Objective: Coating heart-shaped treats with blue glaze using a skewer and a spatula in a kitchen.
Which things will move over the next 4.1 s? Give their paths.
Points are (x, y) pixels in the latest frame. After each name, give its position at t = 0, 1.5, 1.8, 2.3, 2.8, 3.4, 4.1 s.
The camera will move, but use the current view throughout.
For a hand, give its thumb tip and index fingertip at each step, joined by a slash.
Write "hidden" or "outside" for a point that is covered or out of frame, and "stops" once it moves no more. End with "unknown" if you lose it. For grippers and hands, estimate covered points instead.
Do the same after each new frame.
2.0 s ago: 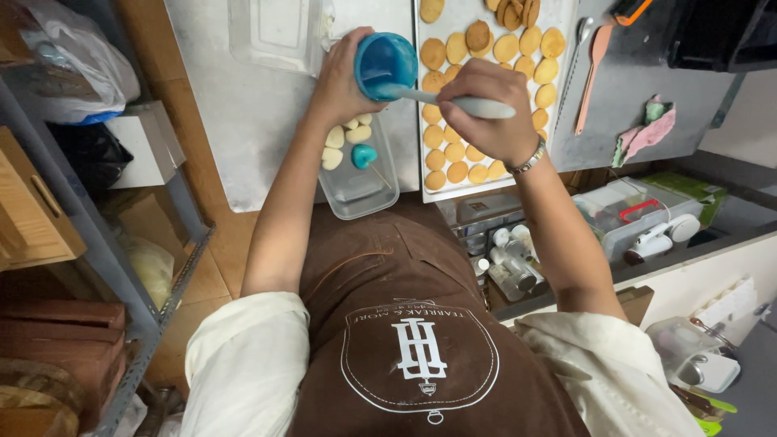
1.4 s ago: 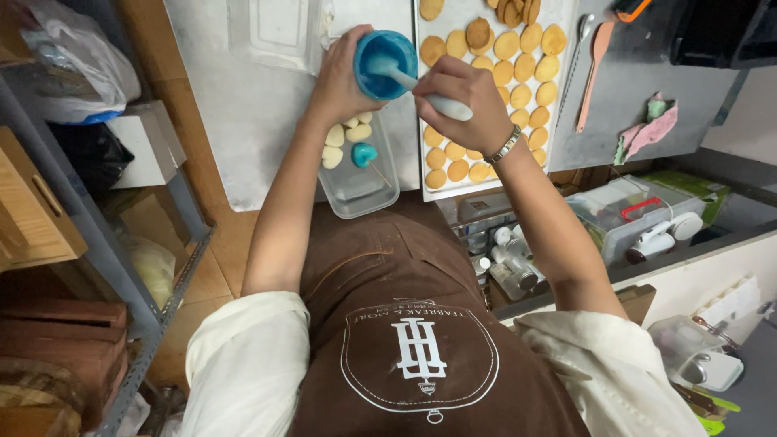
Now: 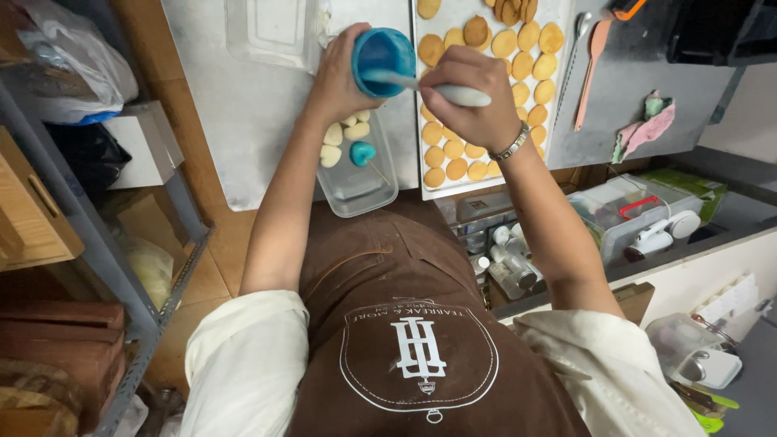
left hand: (384, 100)/(367, 27) (384, 99)/(365, 27) (383, 100)/(365, 27) (381, 102)/(365, 28) (382, 101)/(364, 27) (382, 98)/(363, 25) (386, 102)/(334, 17)
right hand: (422, 92)/(426, 88) (411, 102)/(411, 97) (419, 103)/(423, 99) (417, 100)/(418, 93) (430, 104)/(435, 100) (415, 107)/(416, 101) (433, 101)/(436, 97)

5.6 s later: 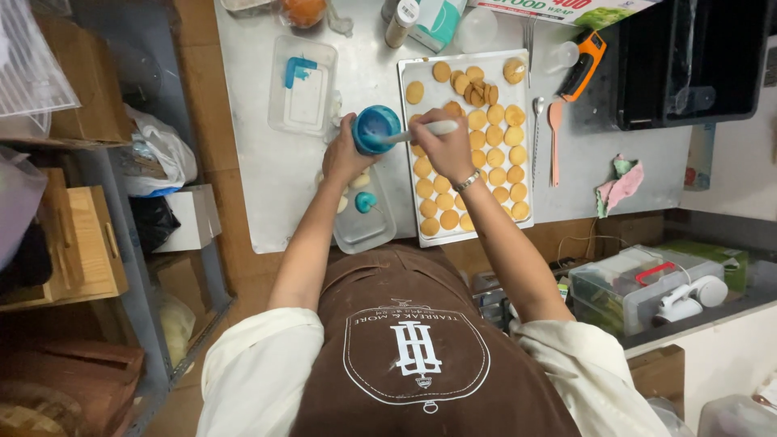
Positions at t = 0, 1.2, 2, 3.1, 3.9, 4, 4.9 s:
white spatula with blue-coated blade: (412, 135) (407, 132) (405, 133) (403, 126) (405, 133) (404, 129) (438, 120)
right hand: (413, 125)/(413, 130) (409, 136)/(412, 136) (409, 126)/(411, 128) (404, 126)/(408, 127) (406, 128)/(410, 129) (403, 128)/(406, 128) (463, 100)/(454, 107)

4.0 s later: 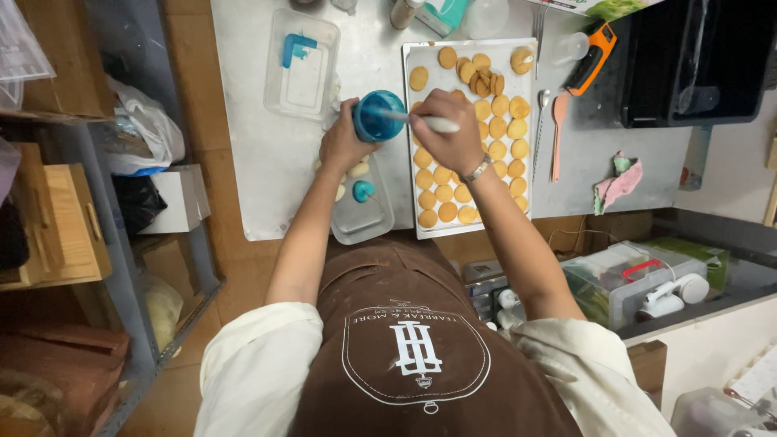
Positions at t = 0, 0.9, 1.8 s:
white spatula with blue-coated blade: (413, 119) (447, 110) (478, 131)
right hand: (412, 117)/(415, 118) (474, 91)/(464, 97) (517, 134)/(516, 136)

